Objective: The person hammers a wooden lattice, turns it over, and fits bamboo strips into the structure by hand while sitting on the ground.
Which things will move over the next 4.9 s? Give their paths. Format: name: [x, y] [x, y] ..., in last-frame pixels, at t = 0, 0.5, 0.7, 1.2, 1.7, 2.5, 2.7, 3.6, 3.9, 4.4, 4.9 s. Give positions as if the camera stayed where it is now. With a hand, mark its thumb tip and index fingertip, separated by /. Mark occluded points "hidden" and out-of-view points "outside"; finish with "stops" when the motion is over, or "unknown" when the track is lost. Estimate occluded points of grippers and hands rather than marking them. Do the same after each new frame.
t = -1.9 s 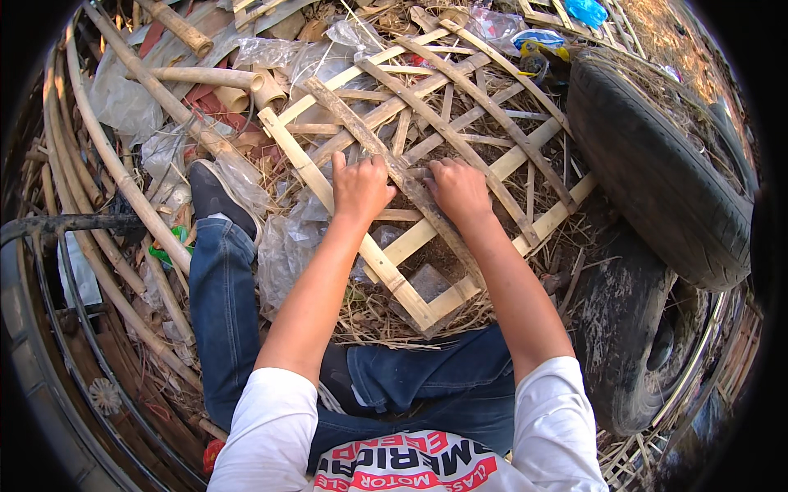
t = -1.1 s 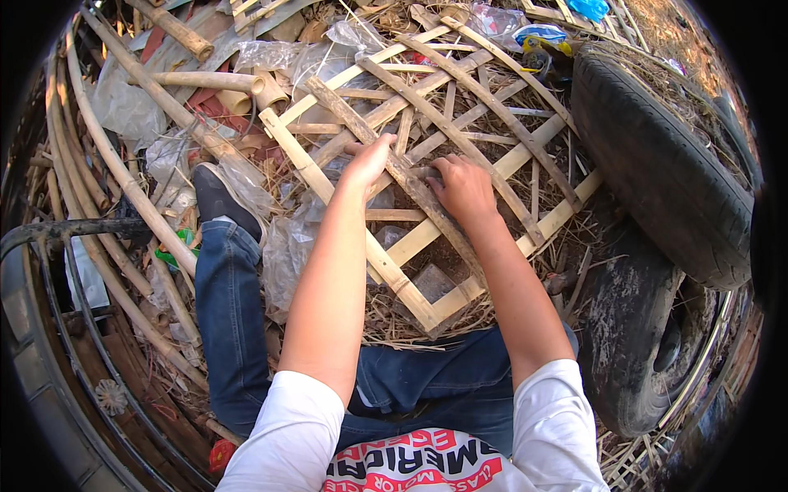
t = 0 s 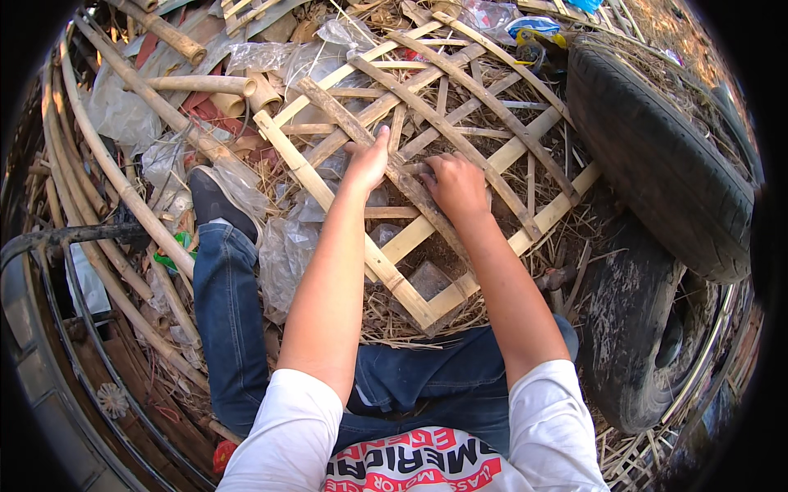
left hand: [385, 125]/[348, 146] [380, 162]/[331, 137] [340, 247]/[293, 217] [308, 331]/[276, 316] [331, 334]/[297, 319] [437, 335]/[422, 292] [421, 320]/[394, 285] [413, 286]/[415, 260] [413, 290]/[417, 265] [415, 284]/[398, 257] [410, 278]/[410, 269]
right hand: [426, 176]/[436, 173] [479, 220]/[488, 196] [512, 315]/[523, 301] [506, 319]/[511, 314] [509, 319]/[514, 314] [501, 318]/[508, 314] [444, 325]/[485, 289] [429, 315]/[471, 280] [427, 317]/[465, 289] [422, 322]/[461, 293] [421, 319]/[466, 283]

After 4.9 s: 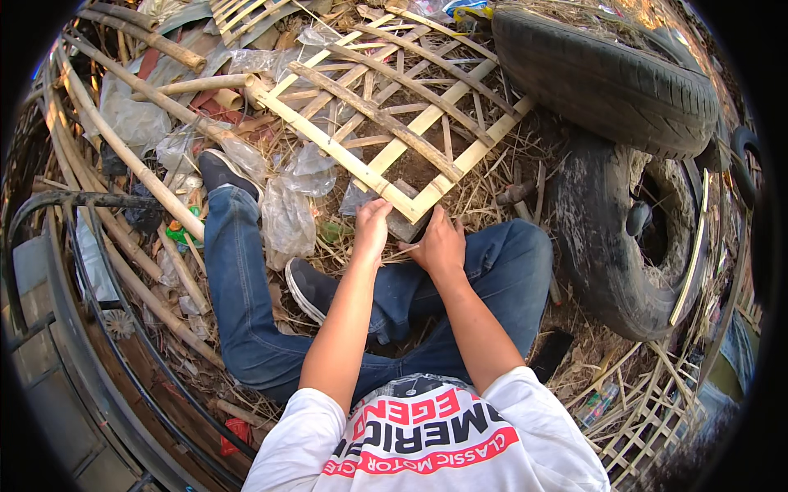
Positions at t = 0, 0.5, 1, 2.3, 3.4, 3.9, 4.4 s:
left hand: [389, 204]/[390, 201] [393, 212]/[385, 202] [412, 239]/[401, 204] [399, 204]/[400, 201] [392, 209]/[389, 201] [334, 252]/[325, 241] [557, 437]/[559, 406]
right hand: [406, 246]/[439, 207] [407, 242]/[441, 207] [418, 246]/[444, 207] [497, 302]/[518, 271] [493, 305]/[514, 273] [487, 307]/[507, 277] [415, 287]/[424, 268]

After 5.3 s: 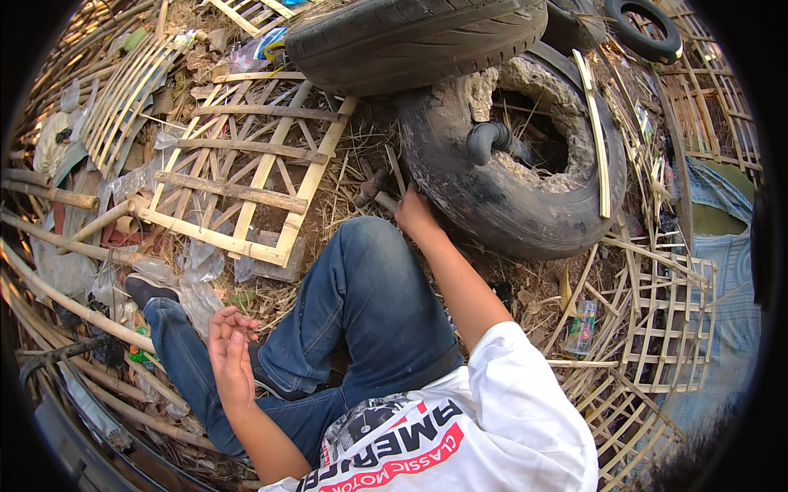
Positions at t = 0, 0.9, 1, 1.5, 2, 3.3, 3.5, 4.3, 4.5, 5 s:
short bamboo strip: [396, 172] [299, 247] [292, 247] [286, 264] [346, 230] hidden hidden hidden hidden [423, 212]
machete with curved black handle: [502, 139] [502, 139] [502, 139] [502, 139] [502, 139] [492, 133] [524, 98] [487, 118] stops
left hand: [237, 332]/[234, 308] [267, 304]/[266, 291] [282, 300]/[283, 290] [312, 307]/[314, 302] [323, 328]/[317, 309] [487, 155]/[462, 131] [521, 99]/[504, 69] [461, 143]/[436, 93] [406, 174]/[384, 120] [233, 280]/[203, 249]
right hand: [401, 202]/[407, 197] [300, 259]/[301, 261] [289, 260]/[292, 261] [300, 297]/[301, 290] [363, 275]/[365, 267] [549, 236]/[553, 227] [549, 238]/[552, 228] [548, 232]/[552, 225] [549, 225]/[553, 221] [552, 218]/[554, 215]

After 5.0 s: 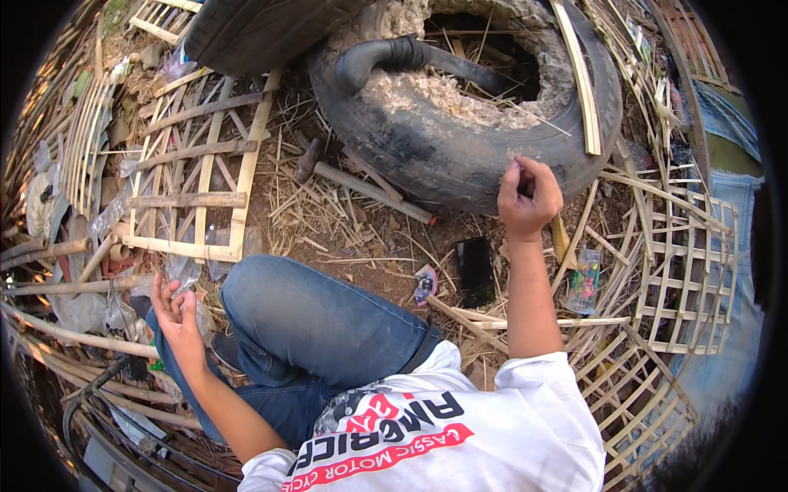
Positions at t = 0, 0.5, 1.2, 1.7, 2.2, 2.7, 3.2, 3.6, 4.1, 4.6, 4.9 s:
short bamboo strip: [373, 175] [373, 175] [373, 175] [373, 175] [373, 175] [372, 175] [371, 176] [278, 218] [232, 216] stops
left hand: [187, 295]/[159, 274] [166, 341]/[142, 329] [154, 344]/[136, 334] [157, 355]/[137, 348] [204, 341]/[181, 325] [245, 297]/[228, 280] [245, 303]/[233, 285] [244, 315]/[232, 296] [257, 314]/[250, 295] [255, 308]/[251, 294] [255, 303]/[249, 286]
right hand: [517, 162]/[518, 158] [516, 156]/[517, 154] [488, 340]/[496, 328] [492, 335]/[496, 325] [404, 221]/[400, 200] [399, 193]/[399, 173] [393, 198]/[393, 186] [302, 249]/[304, 235] [236, 233]/[244, 226] stops

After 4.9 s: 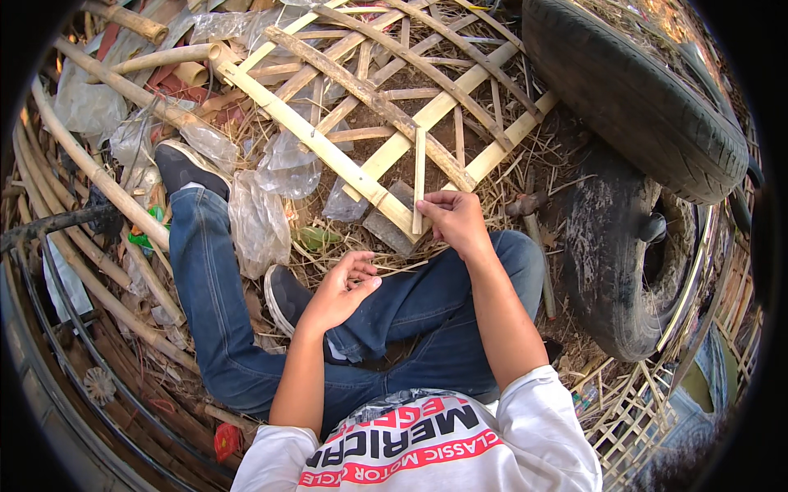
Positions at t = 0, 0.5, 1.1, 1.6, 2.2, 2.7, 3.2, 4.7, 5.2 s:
short bamboo strip: [419, 181] [420, 181] [423, 188] [424, 191] [423, 190] [422, 189] [420, 189] [401, 271] [400, 260]
left hand: [377, 283]/[374, 256] [389, 282]/[384, 259] [392, 274]/[390, 250] [392, 271]/[389, 247] [387, 271]/[383, 246] [390, 271]/[386, 245] [404, 275]/[399, 249] [409, 293]/[410, 281] [413, 300]/[419, 297]
right hand: [418, 203]/[422, 203] [419, 203]/[421, 203] [426, 213]/[428, 217] [427, 224]/[430, 229] [427, 221]/[430, 226] [424, 218]/[427, 224] [421, 217]/[425, 221] [418, 336]/[409, 318] [419, 313]/[416, 318]

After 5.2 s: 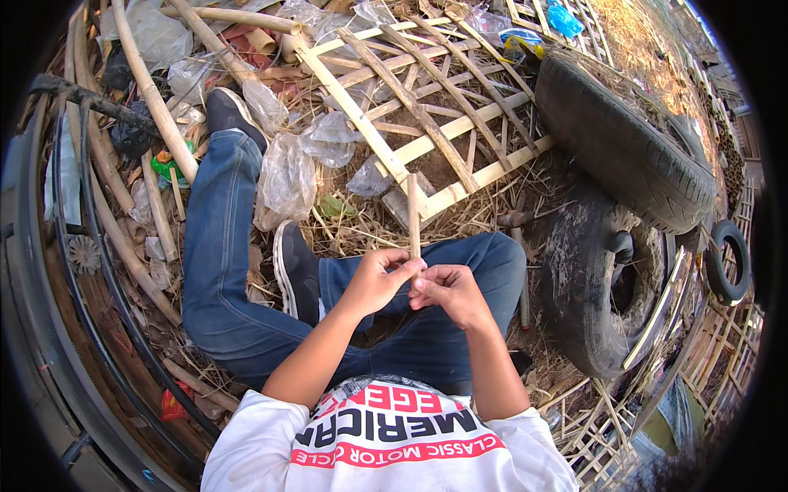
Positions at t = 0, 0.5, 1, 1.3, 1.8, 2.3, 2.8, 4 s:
bamboo lattice panel: [425, 101] [425, 105] [423, 96] [428, 102] [420, 113] [421, 118] [423, 110] [416, 119]
short bamboo strip: [414, 224] [381, 221] [413, 201] [441, 194] [437, 208] [434, 213] [438, 185] [432, 170]
left hand: [417, 262]/[421, 264] [390, 255]/[395, 246] [421, 237]/[415, 227] [442, 230]/[439, 214] [439, 222]/[437, 207] [432, 224]/[434, 207] [436, 206]/[429, 202] [415, 214]/[420, 205]
right hand: [421, 274]/[415, 281] [447, 198]/[446, 205] [459, 203]/[461, 197] [478, 200]/[475, 190] [460, 213]/[462, 201] [458, 217]/[459, 203] [466, 210]/[466, 196] [444, 217]/[452, 205]

